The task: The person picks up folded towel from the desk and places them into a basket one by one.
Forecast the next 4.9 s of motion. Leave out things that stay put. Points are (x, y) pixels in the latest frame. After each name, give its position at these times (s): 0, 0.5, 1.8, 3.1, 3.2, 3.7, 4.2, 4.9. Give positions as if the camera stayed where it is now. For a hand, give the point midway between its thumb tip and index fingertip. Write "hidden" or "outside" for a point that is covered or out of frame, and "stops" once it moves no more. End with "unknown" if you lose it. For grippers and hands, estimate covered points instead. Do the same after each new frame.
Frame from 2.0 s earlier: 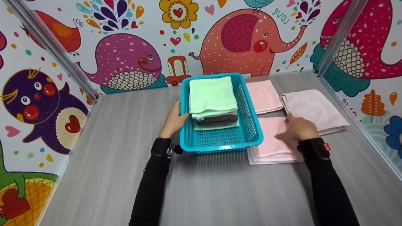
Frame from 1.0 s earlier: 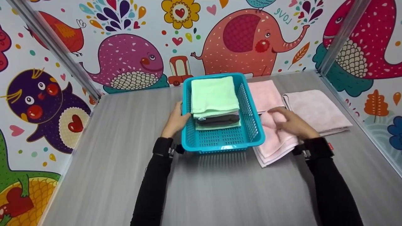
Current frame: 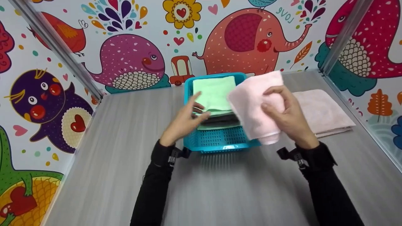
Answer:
folded pink towel: (258, 107) (229, 113) (221, 131) stops
folded pink towel: (267, 96) (267, 96) (267, 96) (267, 96) (267, 96) (267, 96) (268, 95) (272, 116)
left hand: (205, 105) (218, 108) (207, 144) (212, 129) (208, 125) (195, 115) stops
right hand: (263, 101) (241, 112) (237, 136) (237, 127) (245, 121) (259, 97) (254, 102) (259, 126)

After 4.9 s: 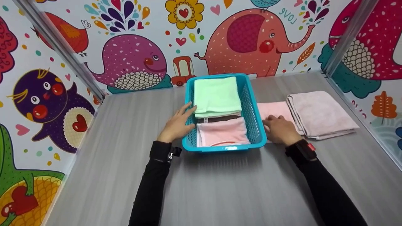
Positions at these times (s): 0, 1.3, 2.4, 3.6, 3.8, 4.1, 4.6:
folded pink towel: (274, 118) (275, 137) (247, 107) (222, 126) stops
left hand: (195, 117) (195, 118) (209, 108) (210, 127) (209, 135) stops
right hand: (261, 128) (278, 135) (252, 117) (233, 132) (233, 139) (234, 140) (234, 136)

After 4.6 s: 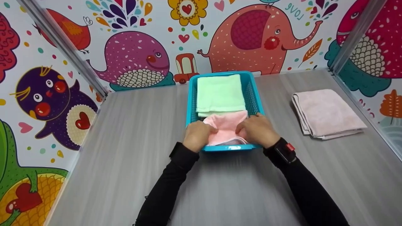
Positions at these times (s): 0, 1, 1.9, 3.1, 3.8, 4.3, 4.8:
larger pale pinkish-white towel: (328, 113) (328, 113) (317, 114) (287, 113) (278, 114) (278, 113) (288, 114)
left hand: (211, 135) (199, 111) stops
right hand: (238, 135) (323, 93) (329, 116) (297, 117) (289, 113) (288, 115) (299, 107)

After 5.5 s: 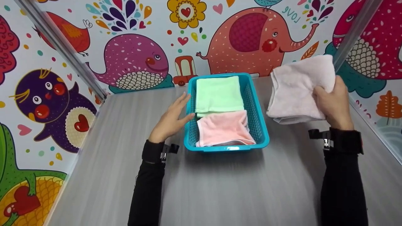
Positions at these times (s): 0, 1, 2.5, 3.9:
larger pale pinkish-white towel: (301, 90) (233, 107) (224, 121) (223, 125)
left hand: (192, 107) (204, 100) (215, 128) (207, 127)
right hand: (319, 83) (253, 100) (232, 125) (234, 128)

